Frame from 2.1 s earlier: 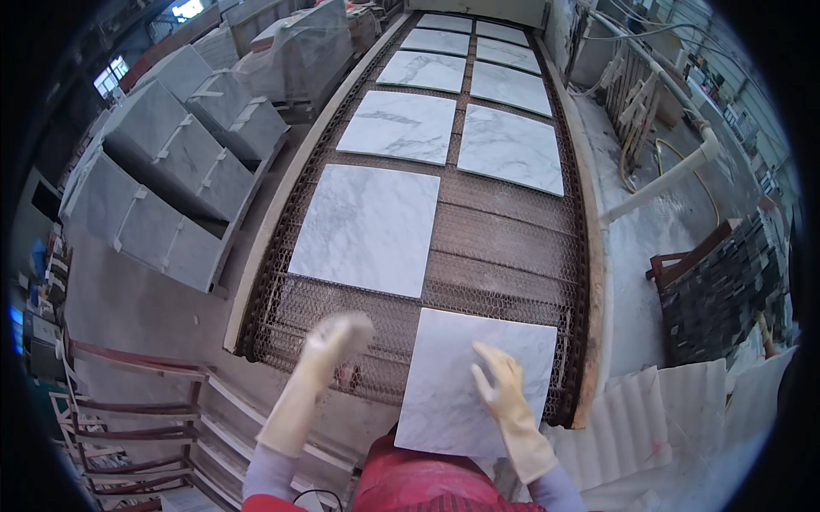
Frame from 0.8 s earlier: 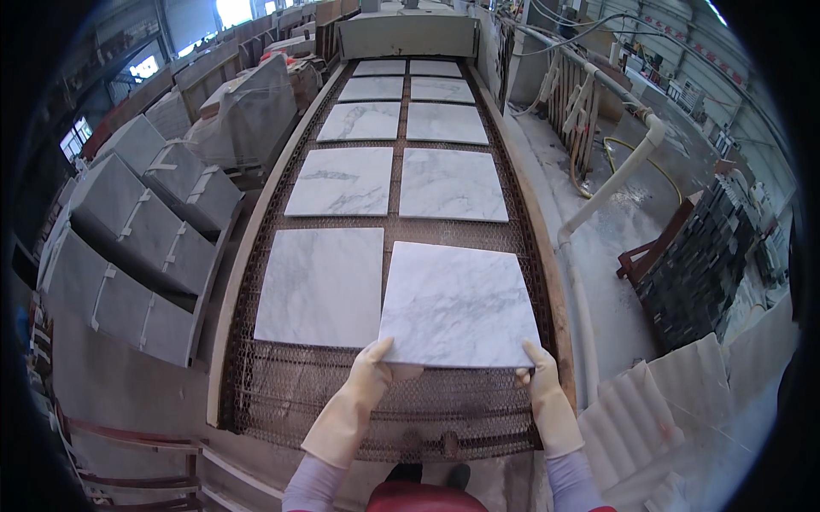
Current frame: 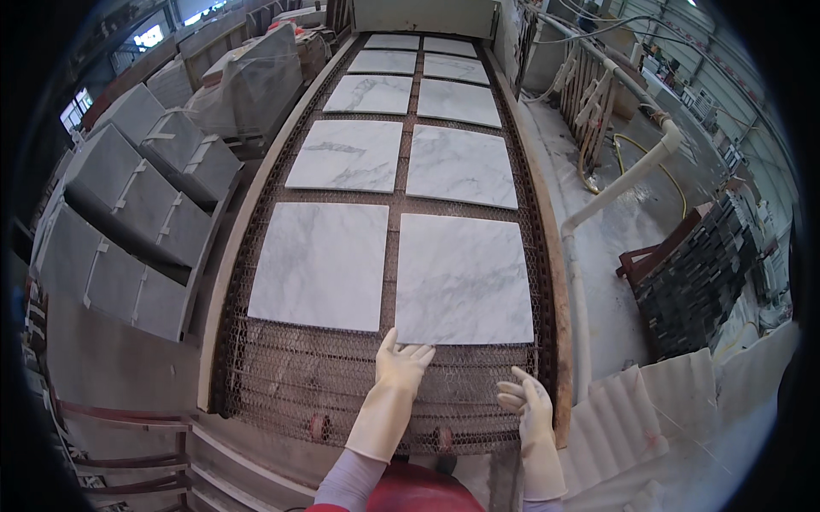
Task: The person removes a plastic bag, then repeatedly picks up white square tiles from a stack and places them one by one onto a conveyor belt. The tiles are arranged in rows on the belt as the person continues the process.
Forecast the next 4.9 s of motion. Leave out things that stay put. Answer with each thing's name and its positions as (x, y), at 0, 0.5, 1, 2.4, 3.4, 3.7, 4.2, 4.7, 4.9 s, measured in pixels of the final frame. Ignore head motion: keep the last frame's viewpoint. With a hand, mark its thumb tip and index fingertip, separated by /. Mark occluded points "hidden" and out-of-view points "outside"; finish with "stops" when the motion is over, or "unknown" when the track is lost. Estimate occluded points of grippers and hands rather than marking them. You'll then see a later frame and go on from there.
left hand: (392, 332)/(410, 333) (340, 412)/(362, 394) outside outside outside outside outside outside outside
right hand: (529, 380)/(517, 371) (507, 446)/(494, 437) (472, 491)/(465, 486) outside outside outside outside outside outside

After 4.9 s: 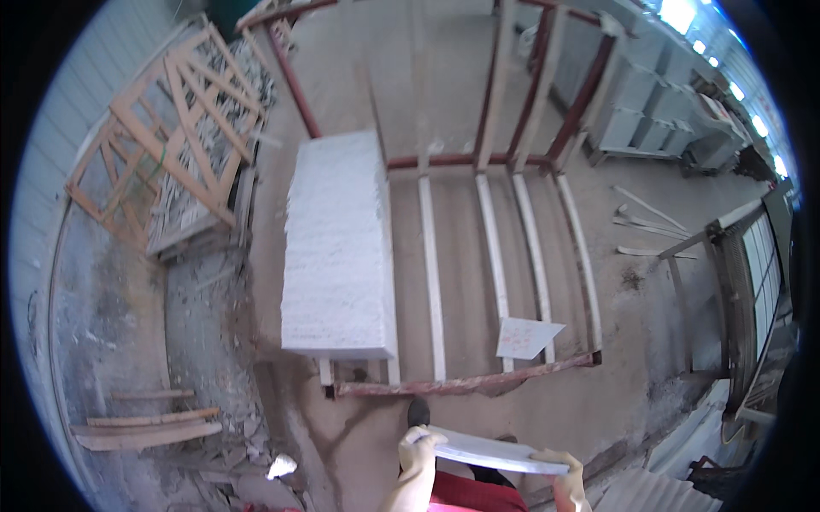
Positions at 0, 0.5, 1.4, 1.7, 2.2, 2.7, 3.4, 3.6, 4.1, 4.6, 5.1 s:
white marble tile with grey blotches: (493, 456) (608, 465) (711, 403) (726, 382) (735, 365) (722, 365) (712, 371) (718, 369) (714, 370) (727, 373) (738, 294)
white marble tile with thin veins: (493, 451) (614, 463) (724, 399) (735, 379) (743, 361) (730, 358) (724, 359) (737, 356) stops
left hand: (437, 437)/(436, 437) (617, 427)/(616, 430) (736, 348)/(738, 348) (753, 324)/(749, 335) (759, 313)/(752, 324) (746, 306)/(741, 312) (715, 344)/(706, 356) (715, 347)/(705, 353) (725, 356)/(711, 354) (740, 357)/(731, 364) (740, 257)/(737, 265)
right hand: (541, 465)/(539, 456) (642, 494)/(647, 483) (729, 434)/(735, 428) (741, 411)/(746, 403) (753, 389)/(755, 379) (745, 381)/(745, 372) (740, 379)/(743, 373) (746, 381)/(751, 378) (725, 410)/(712, 417) (739, 405)/(730, 413) (754, 327)/(747, 331)

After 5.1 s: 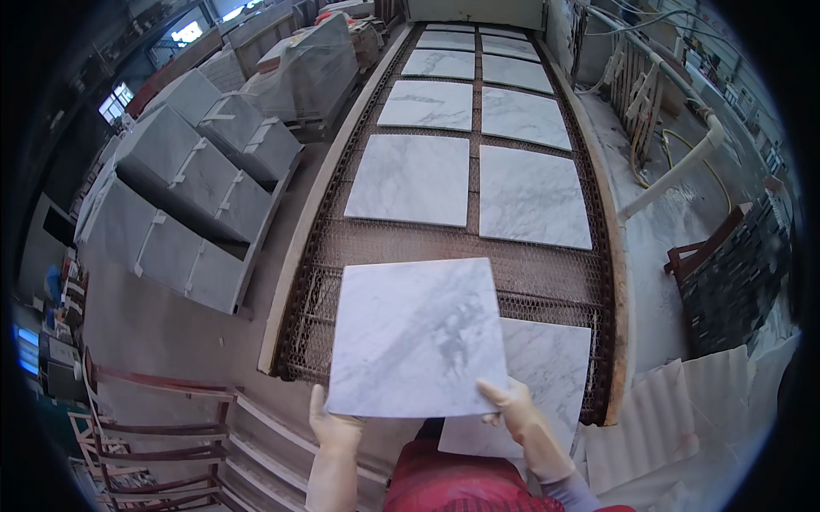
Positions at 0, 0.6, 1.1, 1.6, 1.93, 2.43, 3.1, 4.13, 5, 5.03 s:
white marble tile with grey blotches: (418, 338) (382, 307) (385, 304) (386, 303) (391, 295) stops
white marble tile with thin veins: (532, 381) (532, 381) (532, 381) (532, 381) (517, 379) (523, 355) (527, 319) (524, 309) stops
left hand: (316, 387)/(340, 372) (302, 344)/(314, 340) (309, 341)/(322, 338) (307, 341)/(323, 341) (418, 402)/(414, 408) (446, 400)/(448, 409) (456, 371)/(461, 378) (454, 378)/(450, 368) (413, 478)/(440, 480) (412, 484)/(437, 484)
right hand: (481, 381)/(479, 385) (426, 360)/(427, 370) (429, 359)/(429, 367) (503, 430)/(496, 445) (526, 448)/(515, 459) (531, 425)/(523, 423) (545, 383)/(532, 387) (557, 230)/(574, 216) (493, 340)/(490, 323) (481, 360)/(475, 346)

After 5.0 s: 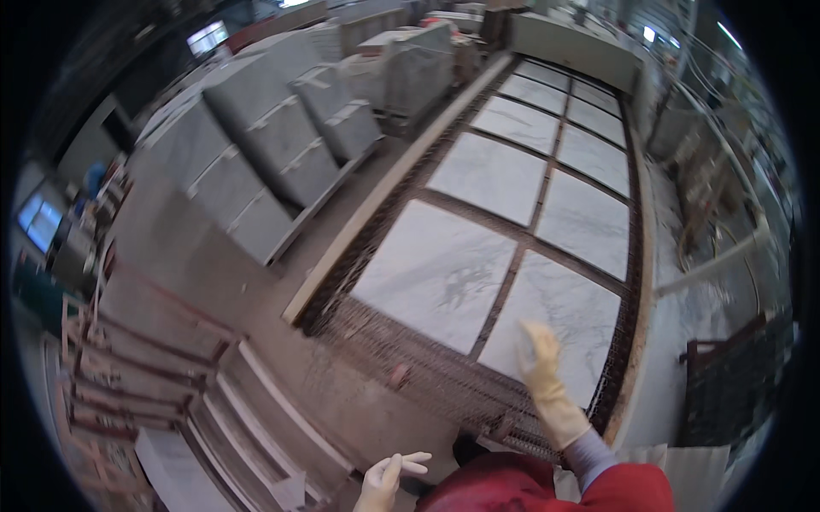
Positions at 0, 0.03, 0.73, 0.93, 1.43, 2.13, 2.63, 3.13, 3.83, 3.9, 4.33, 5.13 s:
left hand: (400, 454)/(425, 466) (396, 461)/(420, 470) outside outside outside outside outside outside outside outside outside outside
right hand: (522, 343)/(525, 323) (505, 358)/(506, 339) outside outside outside outside outside outside outside outside outside outside

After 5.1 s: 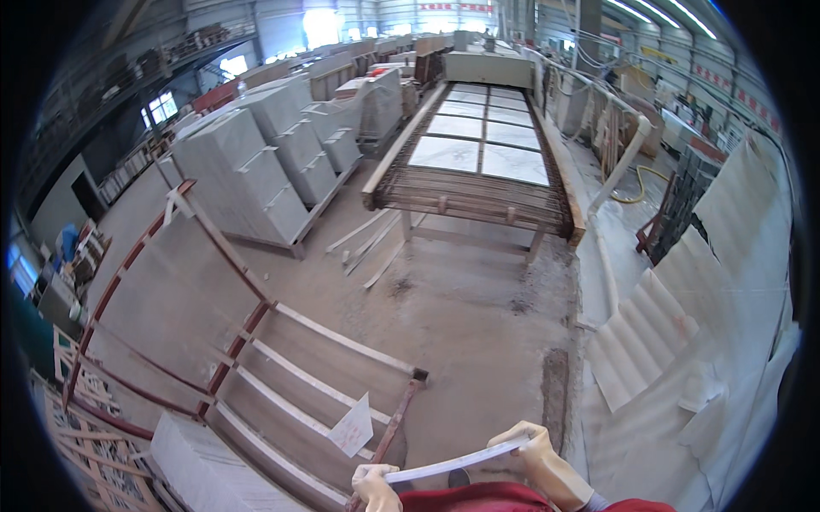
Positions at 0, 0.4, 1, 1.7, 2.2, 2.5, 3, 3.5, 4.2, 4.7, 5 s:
white marble tile with faint clouding: (455, 462) (488, 372) (510, 254) (526, 200) (523, 212) (523, 238) (518, 232) (515, 224) (513, 219) stops
white marble tile with dark specks: (455, 458) (487, 371) (510, 253) (526, 193) (523, 205) (523, 228) hidden hidden hidden hidden hidden
left hand: (384, 469)/(382, 467) (428, 370)/(426, 367) (458, 237)/(459, 235) (489, 176)/(493, 179) (488, 171)/(488, 177) (475, 226)/(469, 241) (476, 238)/(479, 259) (475, 230)/(477, 249) (470, 225)/(473, 243) stops
right hand: (517, 449)/(506, 443) (550, 366)/(543, 353) (560, 251)/(553, 237) (566, 187)/(559, 180) (566, 195)/(557, 192) (558, 204)/(557, 197) (572, 228)/(574, 242) (553, 245)/(555, 263) (551, 236)/(550, 257) stops

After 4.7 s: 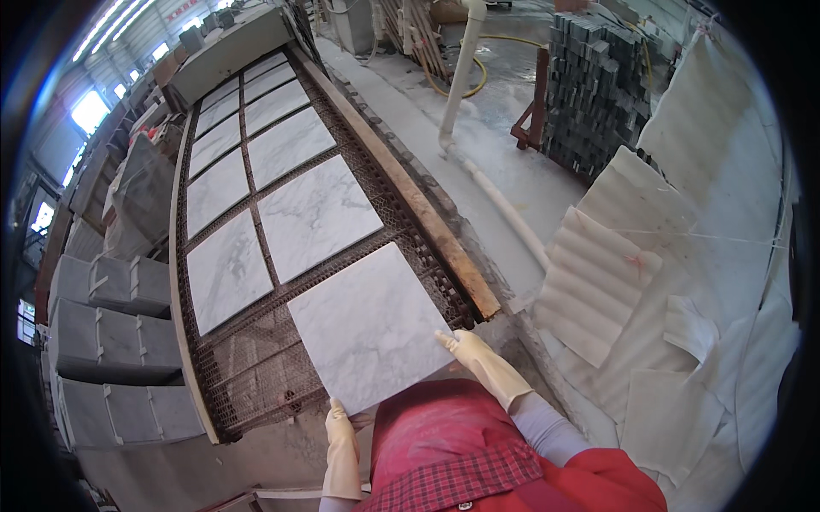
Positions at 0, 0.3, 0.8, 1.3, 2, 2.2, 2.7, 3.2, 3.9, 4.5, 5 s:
white marble tile with faint clouding: (370, 328) (367, 330) (359, 331) (345, 334) (243, 383) (231, 380) (252, 375) (253, 373) (255, 380) stops
left hand: (331, 398)/(351, 402) (332, 395)/(351, 402) (348, 393)/(350, 410) (341, 391)/(359, 392) (273, 430)/(269, 424) (253, 431)/(249, 423) (263, 427)/(279, 425) (268, 425)/(284, 422) (294, 458)/(313, 458) outside/(433, 501) outside
right hand: (438, 333)/(450, 339) (438, 335)/(453, 341) (443, 332)/(469, 340) (454, 310)/(465, 338) (325, 397)/(341, 413) (303, 401)/(319, 415) (324, 412)/(330, 431) (328, 407)/(332, 425) (395, 399)/(403, 396) (472, 366)/(477, 369) (424, 440)/(432, 436)

